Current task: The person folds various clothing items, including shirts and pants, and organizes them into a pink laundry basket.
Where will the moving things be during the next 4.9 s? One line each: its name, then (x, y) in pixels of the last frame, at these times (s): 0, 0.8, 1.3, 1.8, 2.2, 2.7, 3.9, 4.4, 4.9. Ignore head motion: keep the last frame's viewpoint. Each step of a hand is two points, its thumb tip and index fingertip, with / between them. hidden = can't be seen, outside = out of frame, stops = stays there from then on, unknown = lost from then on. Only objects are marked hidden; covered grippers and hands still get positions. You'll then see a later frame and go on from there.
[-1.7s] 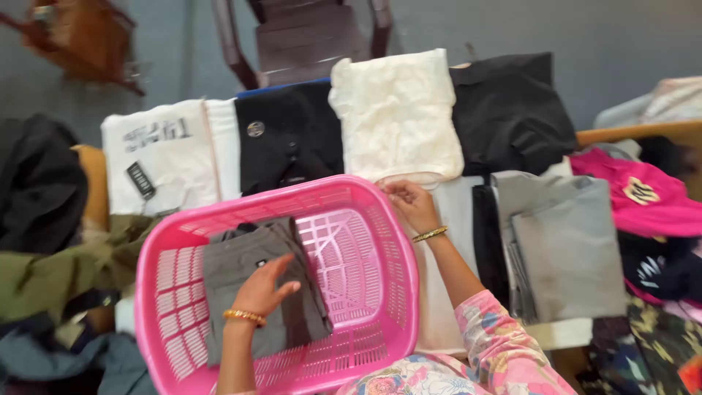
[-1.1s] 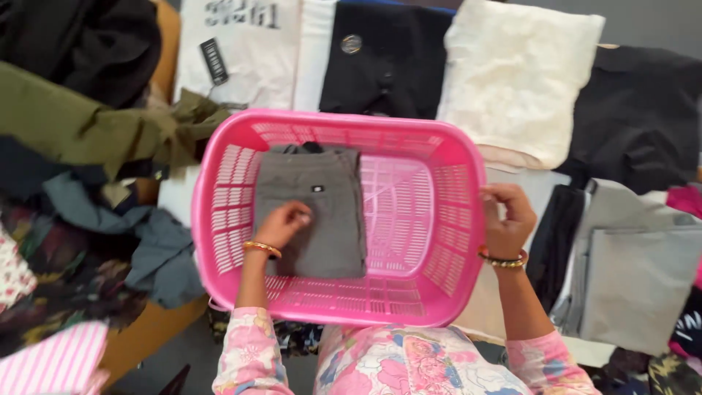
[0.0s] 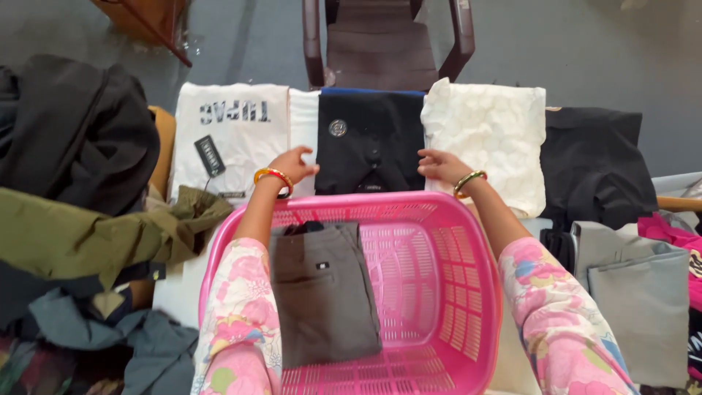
folded black polo stacked on blue shirt: (370, 143) (365, 146) (371, 145) (380, 108) (397, 288) (378, 292) (375, 300) (375, 276) (375, 276)
left hand: (317, 170)/(310, 152) (335, 172)/(327, 171) (343, 175)/(340, 152) (330, 110)/(336, 93) (318, 330)/(325, 277) (343, 348)/(330, 301) (360, 375)/(369, 311) (391, 328)/(388, 298) (481, 171)/(454, 149)
right hand: (422, 167)/(420, 152) (404, 174)/(421, 144) (404, 181)/(409, 157) (438, 118)/(432, 95) (498, 308)/(469, 248) (438, 344)/(439, 291) (414, 353)/(395, 293) (503, 263)/(509, 252) (488, 200)/(510, 189)

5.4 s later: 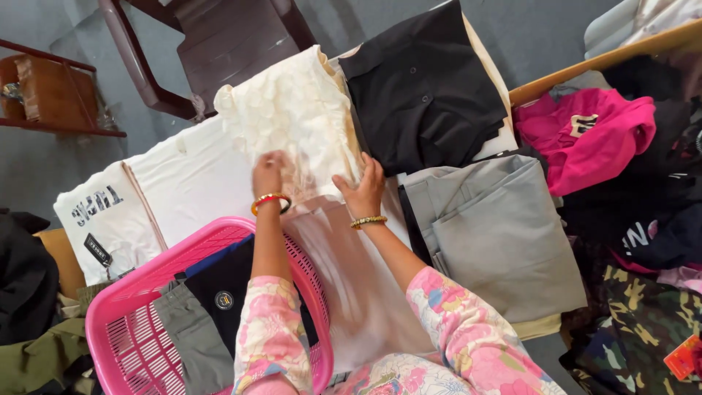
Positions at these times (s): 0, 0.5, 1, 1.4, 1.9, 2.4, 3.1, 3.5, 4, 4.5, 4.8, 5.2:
folded cream patterned garment: (292, 129) (314, 128) (302, 130) (294, 133) (299, 136) (196, 315) (231, 352) (233, 342) (226, 371) (229, 358) (226, 356) (211, 364)
left hand: (279, 154)/(279, 156) (312, 184)/(285, 163) (271, 158)/(252, 161) (267, 162)/(256, 185) (268, 163)/(271, 161) (117, 359)/(100, 312) outside/(201, 378) (225, 393)/(193, 375) outside/(239, 356) outside/(233, 365) outside/(191, 391) outside
right hand: (335, 179)/(362, 155) (299, 183)/(305, 152) (335, 171)/(370, 139) (331, 172)/(351, 155) (332, 148)/(329, 137) (279, 337)/(264, 282) (290, 380)/(288, 344) (293, 376)/(285, 338) (260, 380)/(221, 347) (265, 364)/(258, 319) (267, 392)/(280, 336) outside/(244, 371)

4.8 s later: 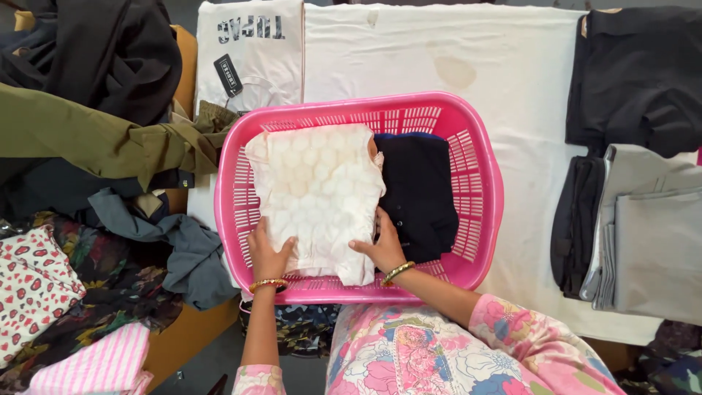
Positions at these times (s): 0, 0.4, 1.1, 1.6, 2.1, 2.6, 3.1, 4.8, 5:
folded cream patterned garment: (318, 200) (313, 196) (305, 194) (340, 200) outside outside stops
left hand: (293, 239)/(262, 216) (292, 239)/(260, 214) (321, 290)/(318, 296) (251, 212)/(283, 185) (386, 13)/outside (546, 29)/outside (565, 58)/(535, 66) (357, 246)/(353, 179) (355, 247)/(351, 180)
right hand: (351, 246)/(376, 207) (340, 270)/(356, 212) (324, 229)/(334, 193) (410, 197)/(392, 135) (531, 23)/outside outside (662, 67)/(656, 68) unknown

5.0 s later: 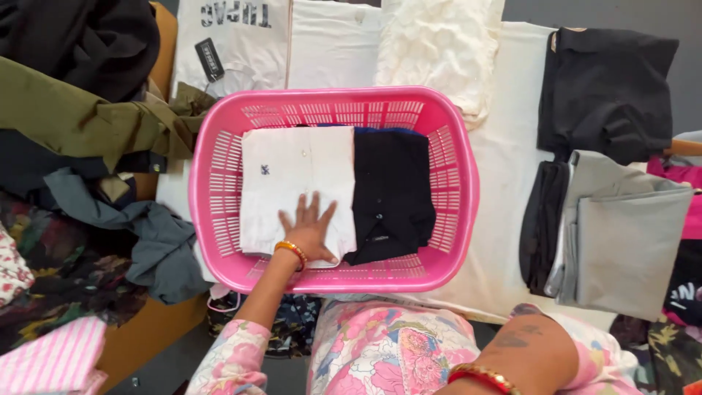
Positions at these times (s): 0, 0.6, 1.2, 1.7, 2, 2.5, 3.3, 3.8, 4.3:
folded cream patterned garment: (439, 49) (439, 49) (439, 49) (439, 49) (439, 49) (436, 50) (451, 111) (362, 241) (351, 216)
left hand: (334, 265)/(335, 200) (336, 252)/(349, 189) (339, 257)/(354, 196) (374, 126)/(382, 99) (374, 84)/(361, 65) (391, 86)/(375, 82) (346, 100)/(356, 67) (271, 262)/(277, 213) (320, 273)/(306, 232)

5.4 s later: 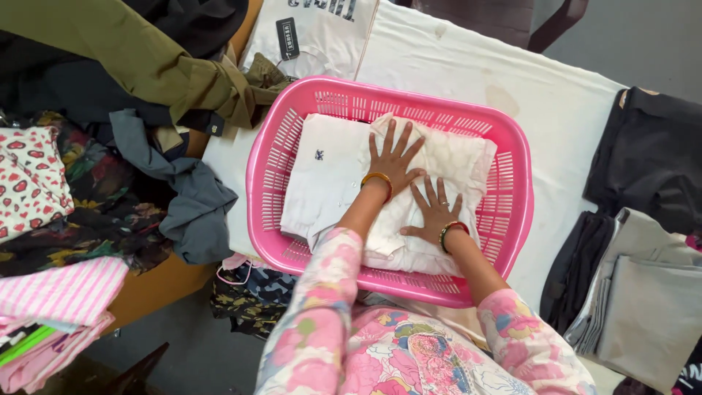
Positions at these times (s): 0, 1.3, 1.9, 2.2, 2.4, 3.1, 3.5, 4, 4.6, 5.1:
pink laundry basket: (389, 192) (389, 192) (389, 192) (389, 192) (389, 192) (381, 192) (392, 198) (394, 201) (398, 204) (383, 203)
left hand: (423, 172)/(423, 137) (414, 186)/(416, 148) (383, 274)/(414, 217) (383, 261)/(402, 204) (313, 205)/(290, 160) (268, 204)/(261, 191) (277, 240)/(256, 230) (318, 258)/(315, 255) (325, 258)/(321, 256) (318, 264)/(277, 258)
right hand: (402, 235)/(413, 185) (444, 278)/(429, 211) (450, 269)/(434, 225) (452, 274)/(443, 224) (478, 255)/(508, 218) (491, 256)/(517, 234) (492, 269)/(510, 243) (488, 284)/(498, 247) (484, 280)/(491, 246) (501, 272)/(548, 240)

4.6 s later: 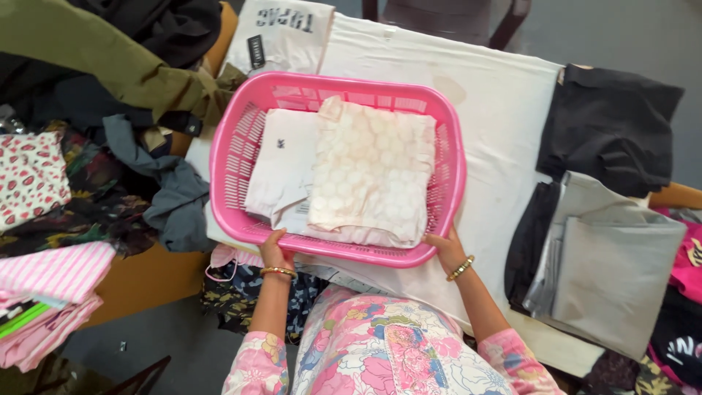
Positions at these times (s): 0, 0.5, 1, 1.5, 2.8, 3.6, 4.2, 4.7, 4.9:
pink laundry basket: (338, 168) (310, 151) (310, 151) (310, 151) (310, 151) (350, 156) (342, 167) (77, 163) (44, 198)
folded white collared shirt: (283, 167) (283, 167) (292, 151) (306, 153) (269, 162) (269, 162) (269, 162) (269, 162) hidden
left hand: (283, 230)/(280, 229) (269, 224)/(234, 222) (249, 188)/(243, 171) (285, 188)/(279, 176) (335, 200)/(336, 155) (335, 218)/(332, 216) (326, 238)/(320, 232) (76, 248)/(60, 244) outside
right hand: (425, 239)/(431, 211) (427, 219)/(464, 186) (307, 219)/(294, 196) (315, 222)/(311, 204) (354, 238)/(344, 198) (444, 206)/(442, 192) (444, 219)/(440, 191) (224, 169)/(215, 141) (134, 190)/(124, 147)

